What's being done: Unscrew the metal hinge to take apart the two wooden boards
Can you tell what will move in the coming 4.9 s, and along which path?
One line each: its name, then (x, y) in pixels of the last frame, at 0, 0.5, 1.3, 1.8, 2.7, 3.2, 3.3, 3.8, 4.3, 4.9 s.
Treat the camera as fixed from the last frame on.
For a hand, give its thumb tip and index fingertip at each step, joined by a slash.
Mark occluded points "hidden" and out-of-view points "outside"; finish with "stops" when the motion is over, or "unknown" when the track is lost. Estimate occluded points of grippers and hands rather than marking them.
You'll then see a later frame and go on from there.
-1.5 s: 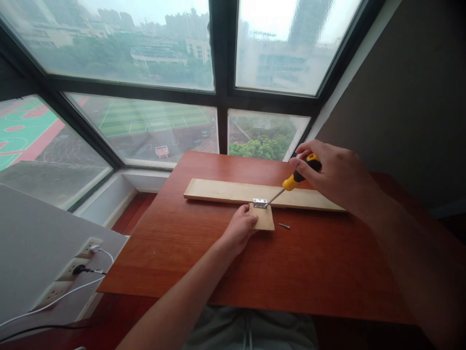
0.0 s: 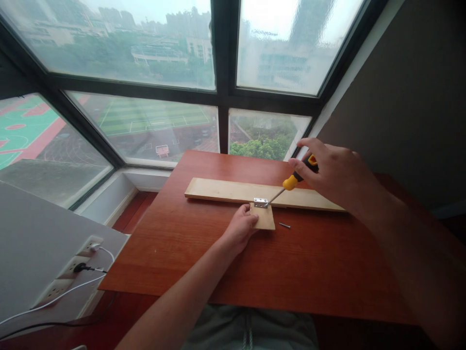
yellow and black screwdriver: (293, 181) (295, 180) (294, 177) (296, 176) (278, 199) (275, 200) stops
right hand: (293, 162)/(296, 147) (294, 163)/(303, 157) (304, 172)/(297, 153) (300, 169)/(302, 148) (267, 199)/(277, 206) (273, 203)/(270, 206) (272, 203)/(268, 205) (270, 199)/(265, 201) (268, 201)/(267, 203) (266, 199)/(268, 201)

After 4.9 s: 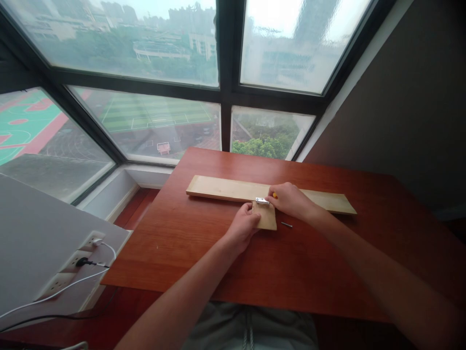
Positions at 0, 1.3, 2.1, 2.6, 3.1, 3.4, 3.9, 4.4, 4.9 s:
yellow and black screwdriver: (277, 195) (296, 217) (333, 225) (323, 191) (296, 172) (293, 173) (290, 172) stops
small square wooden board: (264, 217) (262, 217) (245, 217) (245, 219) (245, 219) (245, 219) (247, 225) stops
left hand: (264, 218)/(260, 206) (262, 220)/(259, 206) (238, 212)/(236, 196) (243, 197)/(245, 185) (250, 200)/(249, 187) (249, 202)/(249, 187) (254, 212)/(250, 186) (253, 204)/(247, 185) (254, 204)/(248, 185)
right hand: (268, 198)/(270, 200) (285, 219)/(284, 222) (311, 205)/(298, 190) (324, 164)/(320, 151) (301, 146)/(299, 143) (296, 146)/(295, 145) (288, 151)/(292, 145) (287, 156)/(284, 146) (288, 152)/(296, 151)

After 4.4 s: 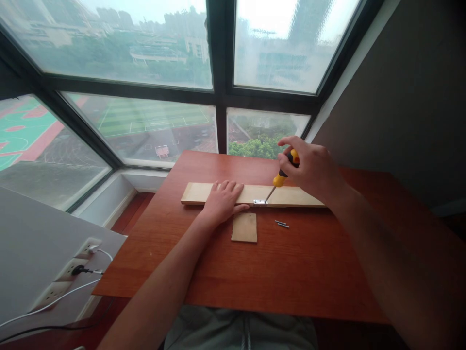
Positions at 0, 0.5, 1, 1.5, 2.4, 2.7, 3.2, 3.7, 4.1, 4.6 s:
right hand: (281, 157)/(277, 147) (281, 153)/(290, 151) (280, 156)/(285, 152) (279, 154)/(289, 157) (277, 155)/(287, 159) (278, 153)/(288, 159) (279, 151)/(289, 157) (275, 152)/(287, 158) (272, 158)/(287, 163) (261, 153)/(289, 163)

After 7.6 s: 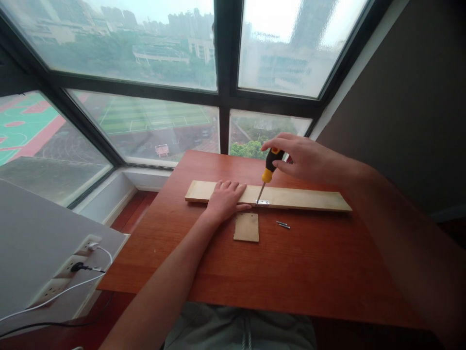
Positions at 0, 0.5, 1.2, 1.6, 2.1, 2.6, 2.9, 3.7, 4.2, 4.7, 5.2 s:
right hand: (273, 163)/(262, 154) (269, 158)/(259, 146) (270, 151)/(272, 154) (267, 150)/(272, 155) (272, 152)/(271, 151) (271, 153)/(269, 151) (269, 150)/(274, 155) (273, 159)/(266, 154) (274, 160)/(268, 152) (272, 155)/(271, 150) (278, 155)/(272, 145)

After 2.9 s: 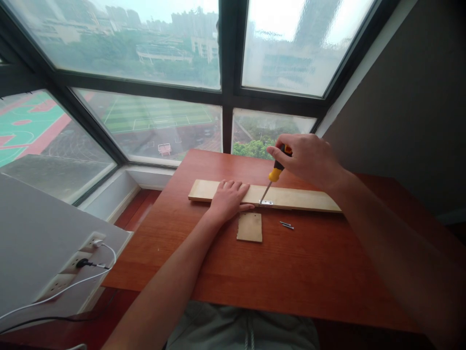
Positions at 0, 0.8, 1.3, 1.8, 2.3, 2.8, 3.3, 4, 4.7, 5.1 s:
yellow and black screwdriver: (276, 172) (274, 172) (274, 172) (275, 170) (277, 168) (290, 170) (291, 173) (288, 174) stops
right hand: (273, 149)/(278, 155) (278, 158)/(270, 153) (279, 159)/(273, 151) (276, 155)/(276, 149) (282, 155)/(277, 145) (299, 157)/(294, 148) (298, 161)/(296, 151) (289, 157)/(288, 156) (290, 166)/(282, 155) (292, 161)/(287, 152)

